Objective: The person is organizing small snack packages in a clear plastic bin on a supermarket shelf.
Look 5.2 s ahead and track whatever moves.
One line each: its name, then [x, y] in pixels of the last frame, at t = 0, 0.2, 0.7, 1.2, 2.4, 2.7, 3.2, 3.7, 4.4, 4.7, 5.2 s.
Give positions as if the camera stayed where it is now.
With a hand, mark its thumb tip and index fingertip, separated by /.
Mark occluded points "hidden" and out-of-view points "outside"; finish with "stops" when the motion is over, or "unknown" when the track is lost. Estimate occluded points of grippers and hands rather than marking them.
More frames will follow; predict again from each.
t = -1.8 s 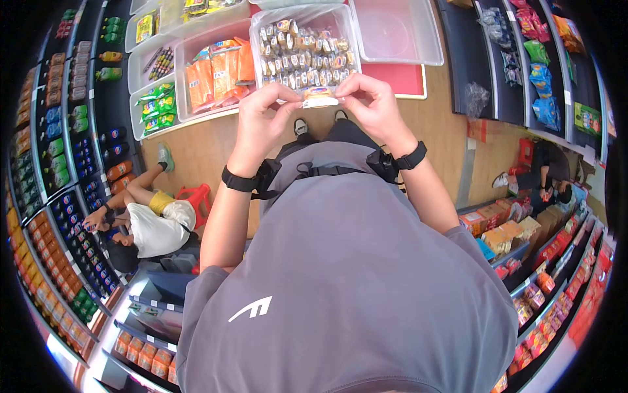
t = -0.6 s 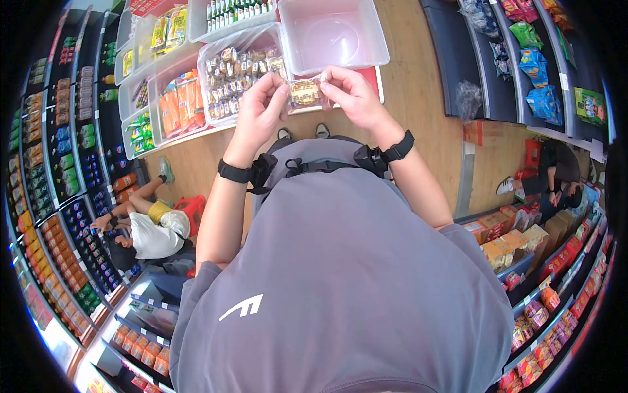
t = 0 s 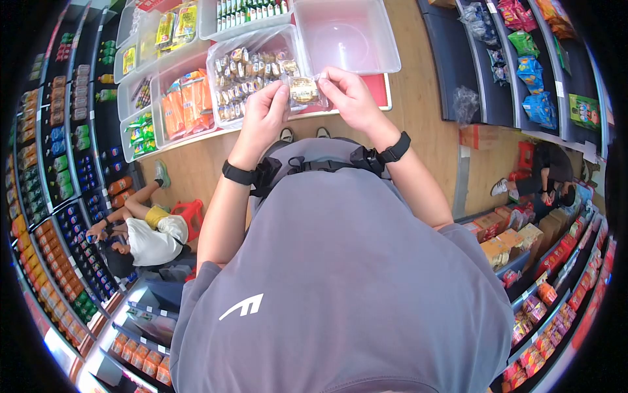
small clear-wrapped biscuit packet: [303, 91] [286, 89] [250, 94] [227, 104] [195, 142] [196, 144] [201, 116] [201, 109] [204, 98] [204, 102] [211, 110]
left hand: [286, 87]/[286, 106] [267, 86]/[267, 104] [235, 93]/[235, 108] [213, 100]/[214, 116] [193, 128]/[193, 123] [192, 130]/[192, 126] [187, 120]/[187, 118] [187, 113]/[185, 112] [190, 103]/[188, 101] [190, 107]/[188, 102] [199, 120]/[197, 113]
right hand: [319, 80]/[320, 92] [302, 78]/[305, 89] [263, 85]/[264, 95] [238, 94]/[240, 108] [202, 126]/[208, 123] [198, 126]/[203, 122] [211, 115]/[215, 107] [217, 108]/[217, 104] [221, 97]/[221, 95] [221, 101]/[217, 96] [229, 110]/[225, 105]

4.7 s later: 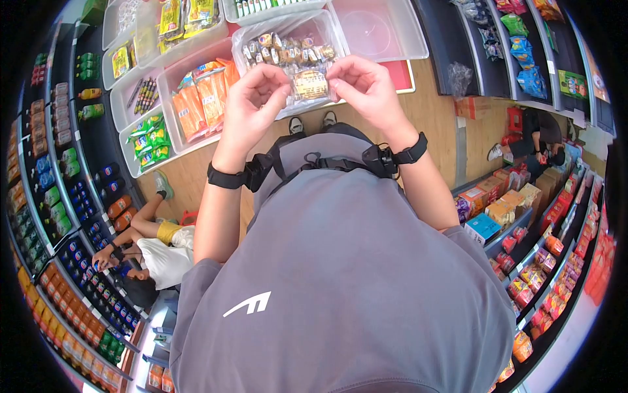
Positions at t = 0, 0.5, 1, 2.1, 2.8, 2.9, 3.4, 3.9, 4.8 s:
small clear-wrapped biscuit packet: [310, 84] [320, 95] [327, 97] [312, 85] [298, 106] [296, 103] [299, 85] [306, 69] [305, 73]
left hand: [286, 90]/[285, 83] [302, 106]/[298, 98] [307, 101]/[303, 100] [294, 84]/[291, 83] [290, 112]/[286, 111] [291, 109]/[287, 106] [292, 81]/[287, 81] [301, 62]/[290, 60] [303, 64]/[293, 60]
right hand: [334, 84]/[329, 79] [345, 95]/[341, 90] [350, 95]/[352, 93] [331, 83]/[332, 82] [308, 97]/[310, 98] [306, 95]/[308, 95] [308, 91]/[311, 97] [320, 69]/[314, 69] [310, 77]/[301, 77]

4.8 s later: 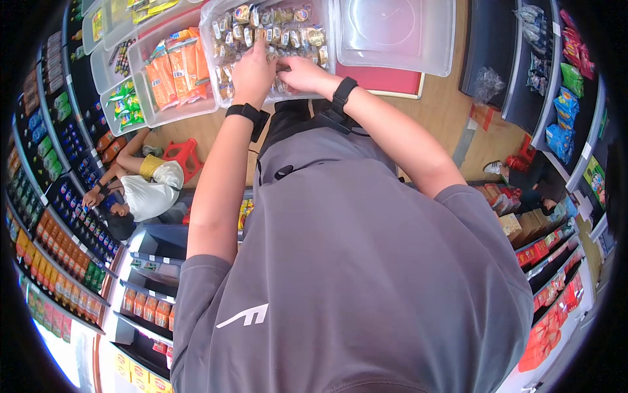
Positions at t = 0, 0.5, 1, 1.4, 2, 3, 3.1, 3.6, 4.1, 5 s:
small clear-wrapped biscuit packet: hidden hidden hidden hidden hidden hidden hidden hidden [312, 62] [286, 73]
left hand: [275, 57]/[265, 50] [275, 64]/[264, 49] [292, 63]/[282, 53] [277, 64]/[267, 56] [275, 59]/[267, 53] [315, 64]/[301, 61] [315, 65]/[301, 62] [310, 65]/[297, 60] [302, 64]/[297, 58] [277, 84]/[275, 79]
right hand: [281, 73]/[274, 67] [283, 75]/[279, 69] [318, 68]/[315, 61] [296, 73]/[295, 66] [280, 73]/[281, 66] [316, 77]/[317, 63] [316, 75]/[316, 61] [318, 81]/[319, 68] [316, 73]/[318, 61] [288, 69]/[291, 66]

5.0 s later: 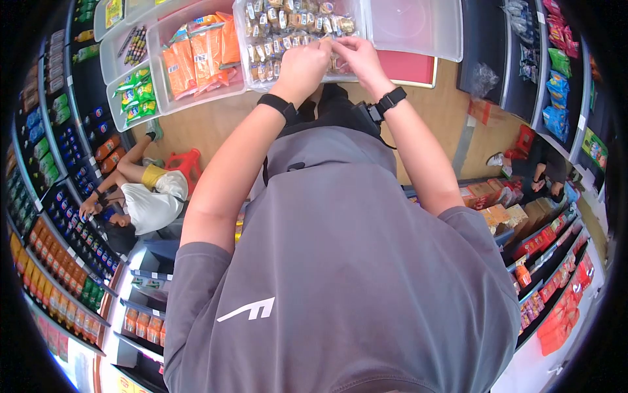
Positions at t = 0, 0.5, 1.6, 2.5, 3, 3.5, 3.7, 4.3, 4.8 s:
small clear-wrapped biscuit packet: [331, 47] [318, 56] [308, 72] [306, 77] [303, 88] [302, 95] [307, 99] [320, 117] [339, 131]
left hand: [323, 55]/[321, 51] [313, 72]/[308, 60] [297, 78]/[292, 83] [282, 74]/[280, 80] [273, 87]/[268, 85] [272, 106]/[266, 107] [281, 112]/[277, 104] [293, 134]/[297, 120] [306, 132]/[306, 133]
right hand: [333, 43]/[331, 44] [327, 48]/[324, 47] [322, 71]/[320, 74] [325, 71]/[323, 79] [335, 90]/[330, 85] [333, 100]/[332, 94] [340, 98]/[344, 90] [349, 132]/[346, 117] [371, 129]/[370, 134]

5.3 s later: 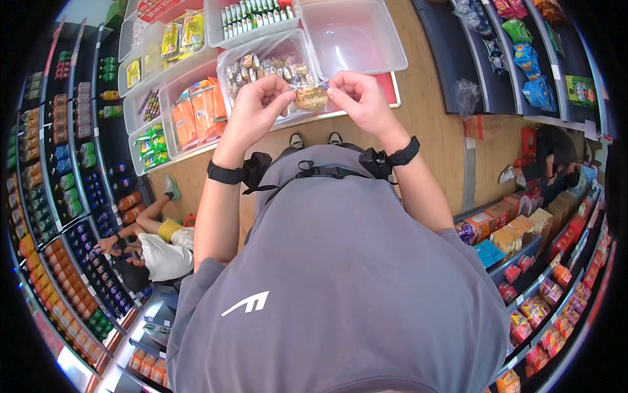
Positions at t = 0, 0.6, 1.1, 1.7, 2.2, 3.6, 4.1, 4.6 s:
small clear-wrapped biscuit packet: [311, 97] [361, 100] [385, 101] [387, 91] [382, 93] [389, 80] [398, 83] [395, 78]
left hand: [294, 93]/[288, 99] [345, 94]/[342, 103] [370, 98]/[367, 102] [371, 102]/[369, 92] [371, 104]/[364, 93] [375, 82]/[373, 82] [373, 81]/[377, 78] [368, 75]/[378, 69]
right hand: [328, 90]/[331, 95] [376, 94]/[376, 100] [399, 95]/[397, 100] [404, 91]/[398, 92] [398, 93]/[395, 79] [401, 81]/[397, 78] [413, 86]/[412, 82] [413, 83]/[415, 81]

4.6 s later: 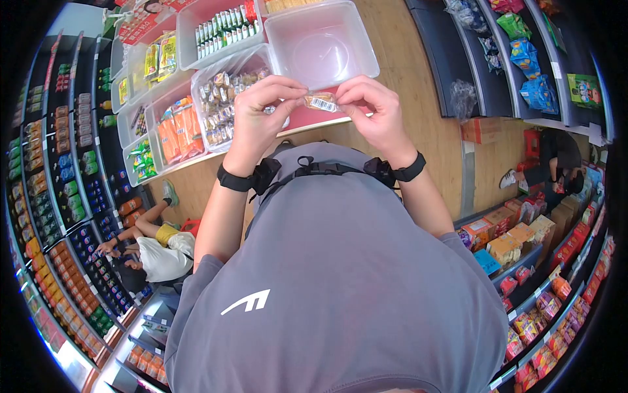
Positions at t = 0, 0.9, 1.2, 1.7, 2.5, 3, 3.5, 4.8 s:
small clear-wrapped biscuit packet: [321, 101] [243, 107] [223, 120] [197, 133] [182, 143] [188, 133] [197, 130] [194, 135]
left hand: [293, 101]/[301, 94] [226, 112]/[225, 112] [211, 124]/[208, 116] [183, 142]/[186, 135] [172, 145]/[172, 146] [177, 134]/[178, 134] [184, 125]/[184, 133] [179, 133]/[181, 139]
right hand: [343, 104]/[344, 102] [260, 111]/[260, 108] [236, 120]/[237, 120] [214, 142]/[210, 134] [192, 146]/[192, 146] [197, 136]/[198, 136] [209, 121]/[214, 127] [207, 128]/[213, 133]

